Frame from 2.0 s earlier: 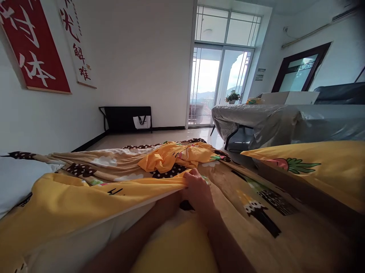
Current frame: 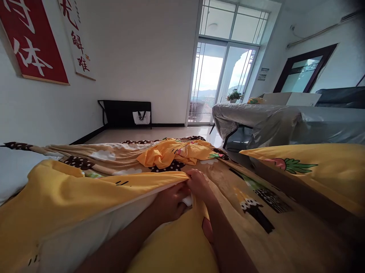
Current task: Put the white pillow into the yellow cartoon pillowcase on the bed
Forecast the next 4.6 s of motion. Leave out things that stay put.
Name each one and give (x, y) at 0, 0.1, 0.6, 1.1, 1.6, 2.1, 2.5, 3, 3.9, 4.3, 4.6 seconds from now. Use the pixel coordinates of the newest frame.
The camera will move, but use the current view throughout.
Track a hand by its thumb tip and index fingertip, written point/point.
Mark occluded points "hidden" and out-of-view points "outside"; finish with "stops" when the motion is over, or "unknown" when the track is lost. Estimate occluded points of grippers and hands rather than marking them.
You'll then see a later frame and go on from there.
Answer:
white pillow: (88, 237) (89, 236) (91, 235) (92, 233) (93, 233) (93, 233) (93, 232) (94, 230) (93, 231) (90, 231) (89, 232)
left hand: (184, 204)/(193, 195) (185, 201)/(192, 195) (186, 203)/(194, 195) (184, 202)/(192, 198) (184, 202)/(192, 200) (185, 202)/(191, 200) (185, 203)/(189, 202) (185, 187)/(186, 192) (181, 192)/(183, 187) (180, 186)/(177, 188) (178, 185)/(179, 179)
right hand: (189, 182)/(185, 184) (189, 182)/(185, 184) (189, 183)/(183, 181) (187, 182)/(181, 176) (188, 181)/(181, 177) (186, 182)/(181, 178) (186, 183)/(180, 178) (184, 182)/(178, 176) (183, 180)/(178, 176) (181, 182)/(177, 177) (183, 183)/(176, 176)

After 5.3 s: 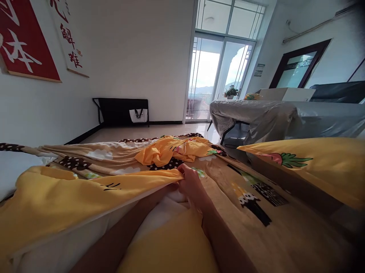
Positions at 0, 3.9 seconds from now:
yellow cartoon pillowcase: (100, 199) (117, 200)
white pillow: (80, 243) (98, 244)
left hand: (177, 182)/(179, 175) (188, 214)/(186, 220)
right hand: (181, 181)/(176, 176) (193, 159)/(188, 168)

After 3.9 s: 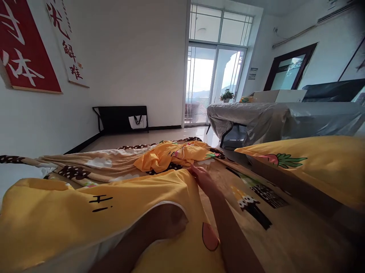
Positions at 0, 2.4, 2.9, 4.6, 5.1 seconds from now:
yellow cartoon pillowcase: (114, 209) outside hidden outside outside
white pillow: (94, 254) hidden hidden hidden outside
right hand: (189, 164)/(185, 173) (207, 141)/(180, 119) (283, 79)/(268, 26) (289, 125)/(256, 107) (229, 87)/(229, 111)

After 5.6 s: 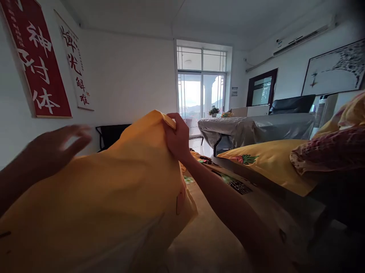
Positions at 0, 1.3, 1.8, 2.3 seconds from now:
yellow cartoon pillowcase: (108, 201) (136, 198) (133, 197) (130, 182)
white pillow: (117, 254) (144, 258) (142, 245) hidden
left hand: (93, 135)/(94, 130) (174, 125)/(167, 133) (167, 125)/(160, 132) (160, 124)/(155, 130)
right hand: (164, 122)/(164, 122) (182, 205)/(181, 202) (191, 221)/(187, 218) (193, 214)/(193, 210)

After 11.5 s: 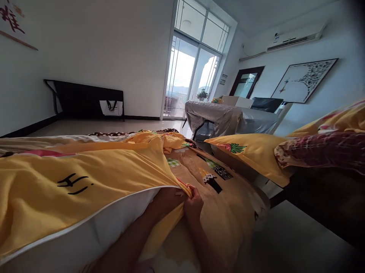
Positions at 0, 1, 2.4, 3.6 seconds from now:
right hand: (185, 193)/(185, 186) (178, 193)/(178, 189) (185, 192)/(184, 188) (185, 194)/(183, 189)

